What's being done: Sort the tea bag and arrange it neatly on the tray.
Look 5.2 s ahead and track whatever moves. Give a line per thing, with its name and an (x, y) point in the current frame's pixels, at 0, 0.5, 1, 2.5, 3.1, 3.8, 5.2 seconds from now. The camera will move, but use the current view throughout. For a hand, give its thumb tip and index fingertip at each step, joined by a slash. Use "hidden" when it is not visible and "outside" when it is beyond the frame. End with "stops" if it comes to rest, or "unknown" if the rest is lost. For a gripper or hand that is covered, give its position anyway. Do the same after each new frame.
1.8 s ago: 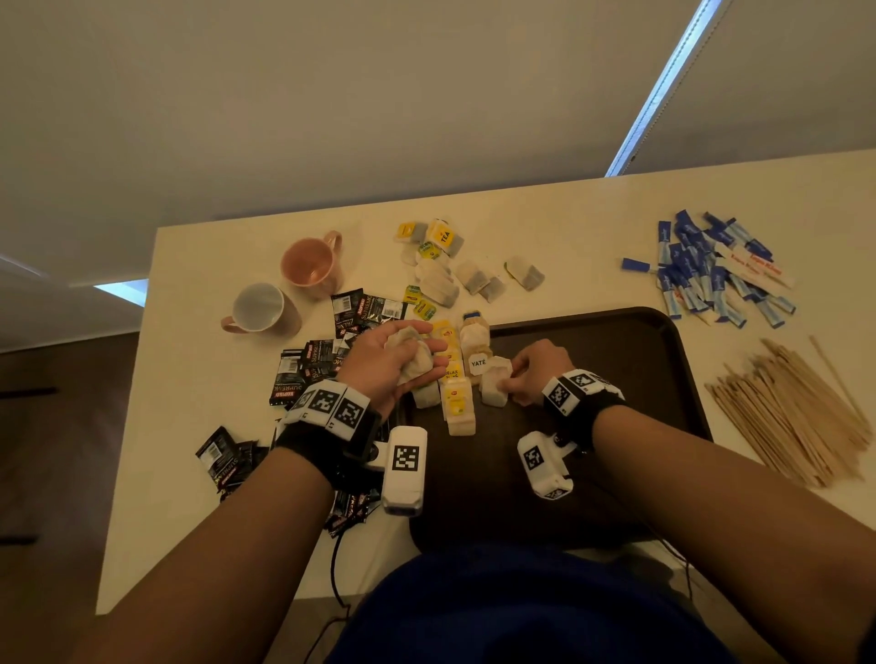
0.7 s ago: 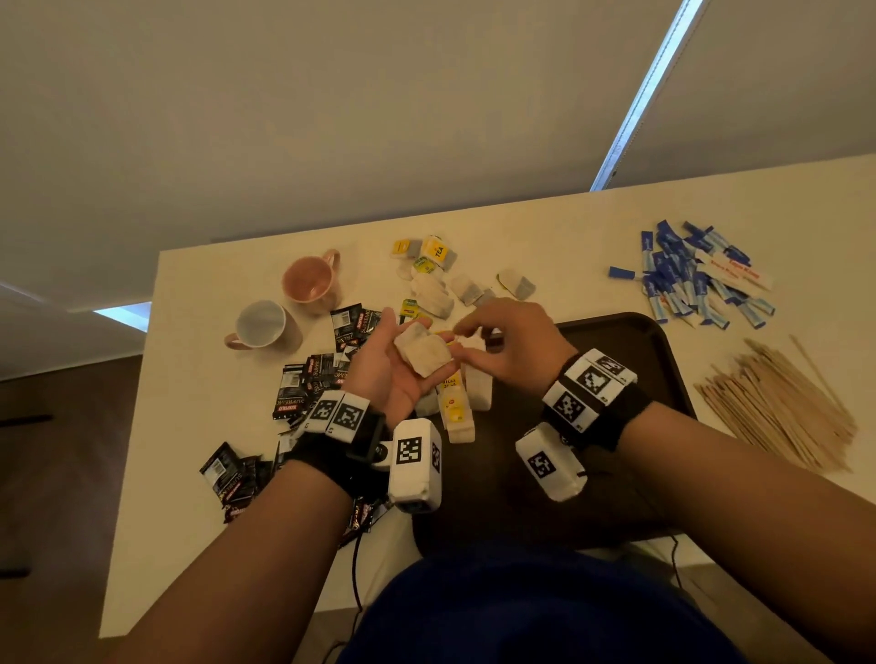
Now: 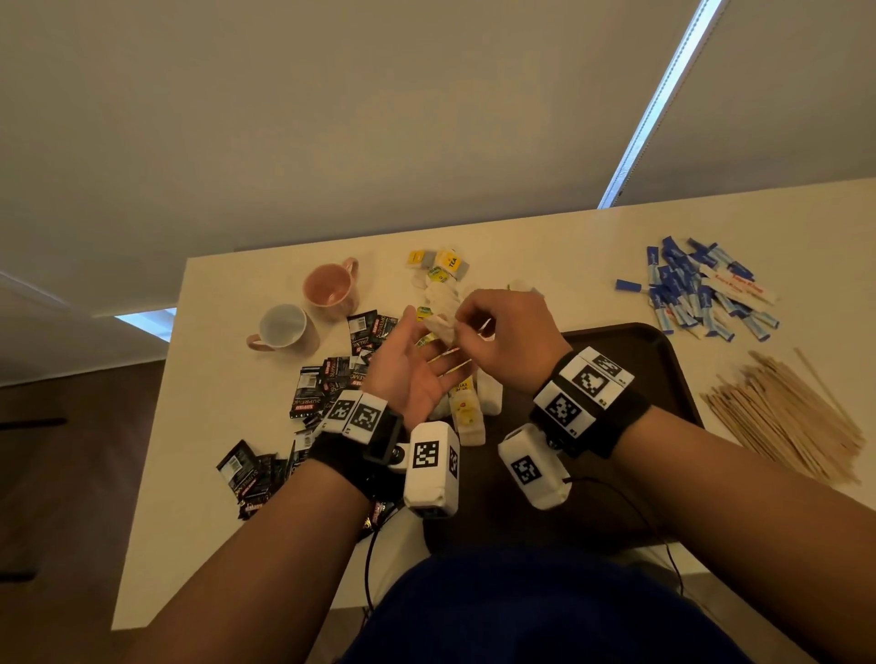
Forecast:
plain white tea bag: (441, 326) (464, 329) (439, 346) (496, 413) stops
left hand: (414, 309)/(453, 318) (437, 376)/(460, 328) (394, 297)/(464, 315) (427, 352)/(435, 344) (430, 340)/(437, 334) (417, 312)/(423, 307) (456, 323)/(457, 326)
right hand: (456, 323)/(457, 328) (477, 318)/(479, 318) (435, 372)/(433, 351) (499, 405)/(507, 400) (511, 333)/(514, 334) (452, 310)/(430, 265) (434, 291)/(444, 277)

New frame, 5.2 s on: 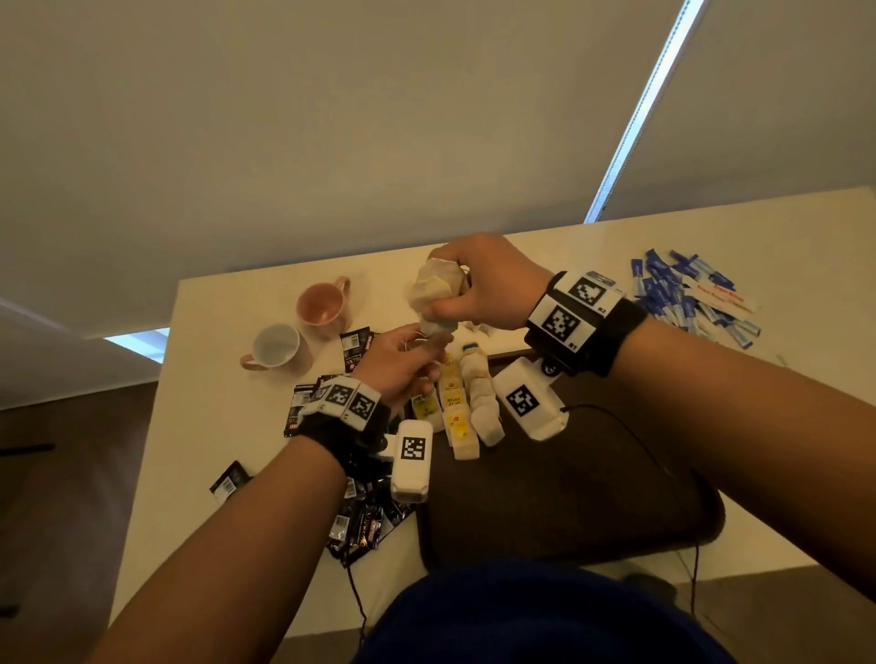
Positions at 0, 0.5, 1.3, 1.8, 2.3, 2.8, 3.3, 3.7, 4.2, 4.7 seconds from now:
tea bag with yellow tag: (437, 285) (439, 313) (442, 351) (466, 429) (470, 455) (468, 461) (467, 468) stops
tea bag with green-yellow tag: hidden hidden hidden (376, 362) (387, 382) (414, 386) (445, 324) (446, 313) (456, 327) (434, 333)
tea bag with green-yellow tag: hidden hidden hidden hidden hidden (405, 427) (406, 390) (413, 410) (374, 352) (376, 322)
left hand: (447, 339)/(448, 341) (434, 347)/(447, 342) (422, 348)/(432, 346) (396, 364)/(406, 366) (405, 381)/(416, 385) (397, 357)/(436, 371) (402, 388)/(409, 381) (410, 422)/(409, 402) (414, 350)/(401, 357) (417, 316)/(425, 317)
right hand: (424, 308)/(434, 294) (418, 377)/(428, 346) (438, 348)/(442, 343) (462, 425)/(460, 420) (459, 444)/(459, 418) (418, 360)/(418, 367) (449, 308)/(446, 315) (451, 297)/(447, 303) (460, 312)/(455, 319) (431, 336)/(429, 322)

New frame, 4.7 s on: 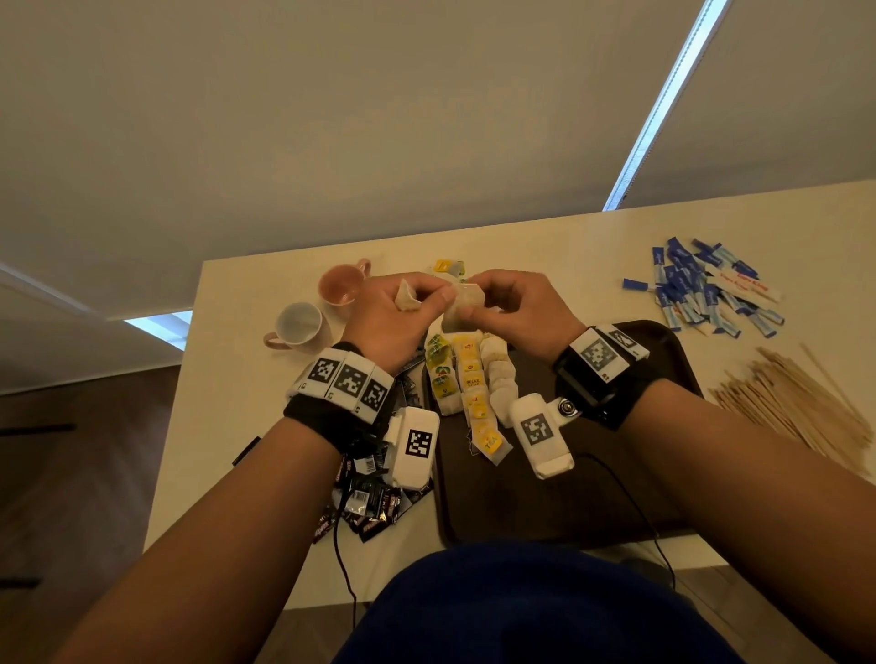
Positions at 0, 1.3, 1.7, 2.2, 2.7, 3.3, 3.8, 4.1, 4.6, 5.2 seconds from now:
tea bag with green-yellow tag: (463, 307) (469, 336) (461, 348) (454, 343) (434, 363) (445, 402) (446, 395) stops
tea bag with green-yellow tag: (407, 294) (408, 317) (407, 334) (399, 327) (396, 344) (389, 340) stops
left hand: (446, 289)/(455, 290) (448, 312)/(455, 315) (444, 328)/(449, 333) (438, 318)/(445, 326) (432, 348)/(432, 344) (421, 340)/(418, 343) stops
right hand: (459, 310)/(456, 297) (473, 305)/(471, 306) (457, 299)/(455, 290) (458, 328)/(456, 310) (444, 352)/(448, 348) (453, 402)/(447, 402) (451, 390)/(450, 377) (445, 390)/(453, 363) (441, 390)/(445, 363) (443, 383)/(445, 373)

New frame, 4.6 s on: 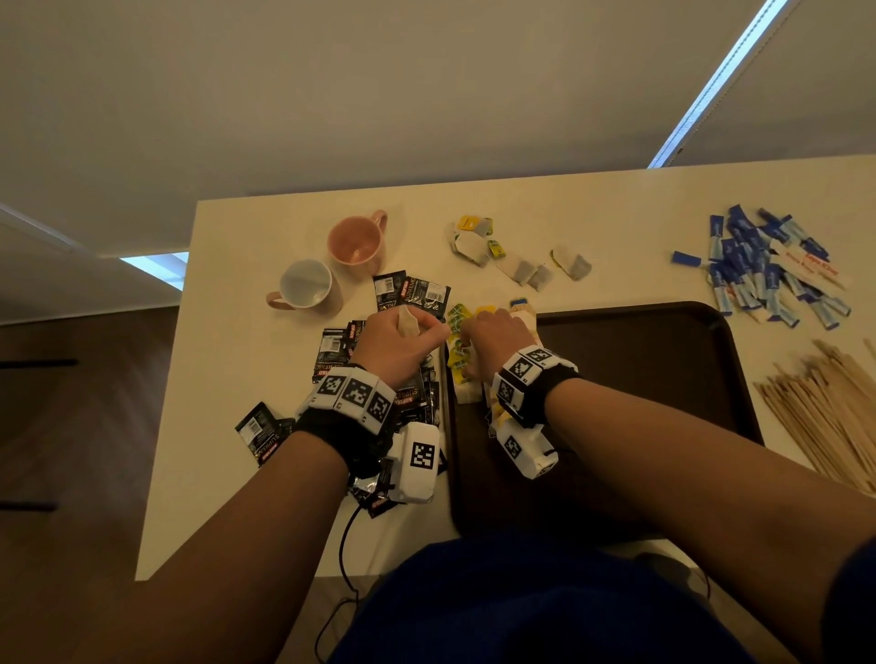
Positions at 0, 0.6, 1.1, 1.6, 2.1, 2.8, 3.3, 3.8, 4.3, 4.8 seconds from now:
tea bag with green-yellow tag: (408, 322) (409, 321) (428, 327) (479, 292) (534, 271) (544, 248) (540, 276) (533, 328) (528, 326) (519, 311)
left hand: (448, 325)/(442, 328) (449, 324)/(442, 327) (420, 290)/(447, 317) (457, 326)/(477, 320) (516, 260)/(528, 250) (525, 227)/(534, 228) (524, 261)/(534, 261) (516, 313)/(525, 315) (511, 309)/(518, 312) (499, 293)/(512, 299)
right hand: (461, 367)/(466, 338) (463, 360)/(466, 349) (455, 308)/(465, 323) (491, 281)/(496, 284) (552, 248)/(552, 249) (525, 350)/(513, 341) (534, 315)/(528, 310) (545, 284)/(526, 277) (535, 278)/(529, 269) (530, 301)/(523, 267)

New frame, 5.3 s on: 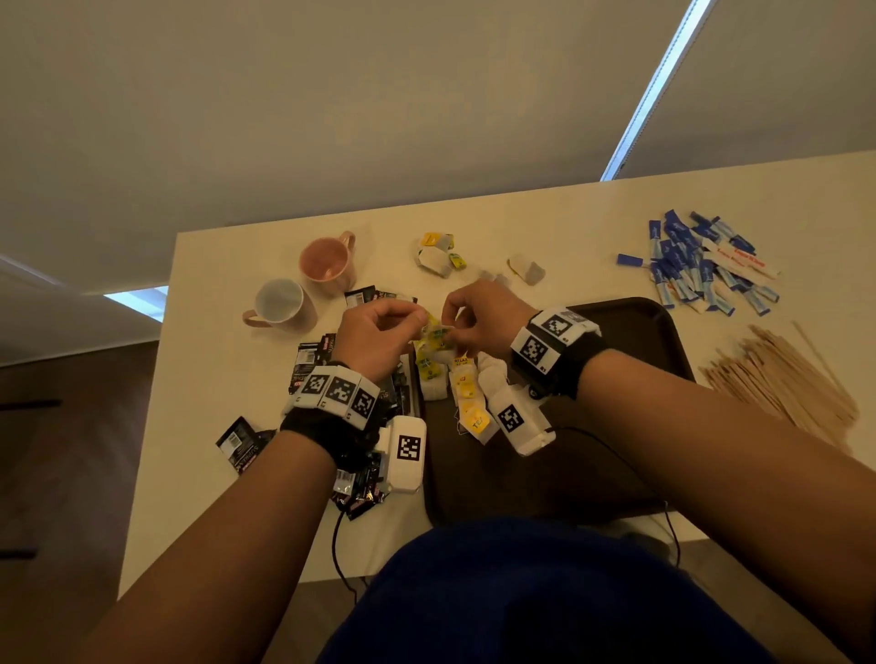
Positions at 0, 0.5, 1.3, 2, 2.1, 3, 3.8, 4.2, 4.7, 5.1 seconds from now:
tea bag with green-yellow tag: (433, 340) (431, 392) stops
tea bag with green-yellow tag: (526, 268) (526, 268) (511, 263) (511, 266) (511, 265) (424, 282) (418, 290) (423, 297) (433, 314) (418, 322)
tea bag with yellow tag: (496, 284) (496, 284) (496, 284) (496, 284) (496, 284) (496, 284) (492, 270) (481, 241) (461, 268) (440, 297)
tea bag with yellow tag: (478, 279) (478, 279) (478, 279) (478, 279) (478, 279) (478, 279) (481, 271) (469, 250) (445, 274) (419, 282)
left hand: (424, 314)/(427, 310) (416, 325)/(420, 321) (427, 311)/(431, 308) (423, 301)/(428, 299) (424, 301)/(428, 301) (421, 278)/(420, 278) (414, 288)/(413, 286) (421, 285)/(425, 277) (430, 274)/(442, 290) (415, 289)/(426, 302)
right hand: (445, 335)/(447, 331) (433, 386)/(435, 384) (513, 270)/(516, 276) (507, 270)/(525, 257) (517, 262)/(526, 253) (473, 244)/(478, 248) (488, 275)/(494, 260) (469, 256)/(472, 241) (456, 281)/(451, 258) (428, 307)/(426, 293)

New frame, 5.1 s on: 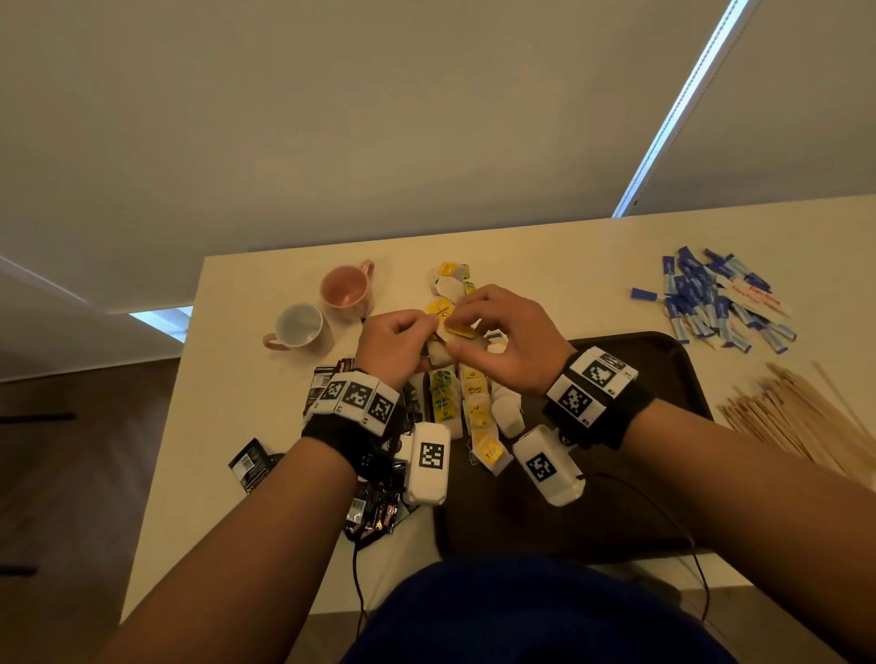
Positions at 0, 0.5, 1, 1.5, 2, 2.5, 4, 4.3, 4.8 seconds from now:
tea bag with green-yellow tag: (438, 352) (441, 360) (430, 373) (431, 387) (433, 386) (434, 405) (445, 419) (447, 431) (451, 439)
tea bag with yellow tag: (461, 329) (465, 358) (497, 448) (488, 456) (486, 469) (486, 464) (486, 464) (486, 464) hidden
tea bag with yellow tag: (439, 312) (447, 321) (432, 342) (434, 357) (436, 355) (441, 371) (489, 473) (489, 473) hidden
left hand: (435, 319)/(446, 332) (442, 325)/(453, 337) (424, 336)/(432, 350) (424, 351)/(434, 361) (424, 350)/(436, 358) (429, 367)/(436, 379) (446, 420)/(445, 407) (441, 440)/(438, 417) (423, 402)/(427, 395)
right hand: (449, 338)/(446, 324) (460, 341)/(460, 331) (499, 446)/(498, 443) (494, 466)/(488, 457) (492, 448)/(487, 440) (470, 370)/(469, 365) (459, 411)/(460, 396) (449, 422)/(449, 416) (451, 427)/(448, 422)

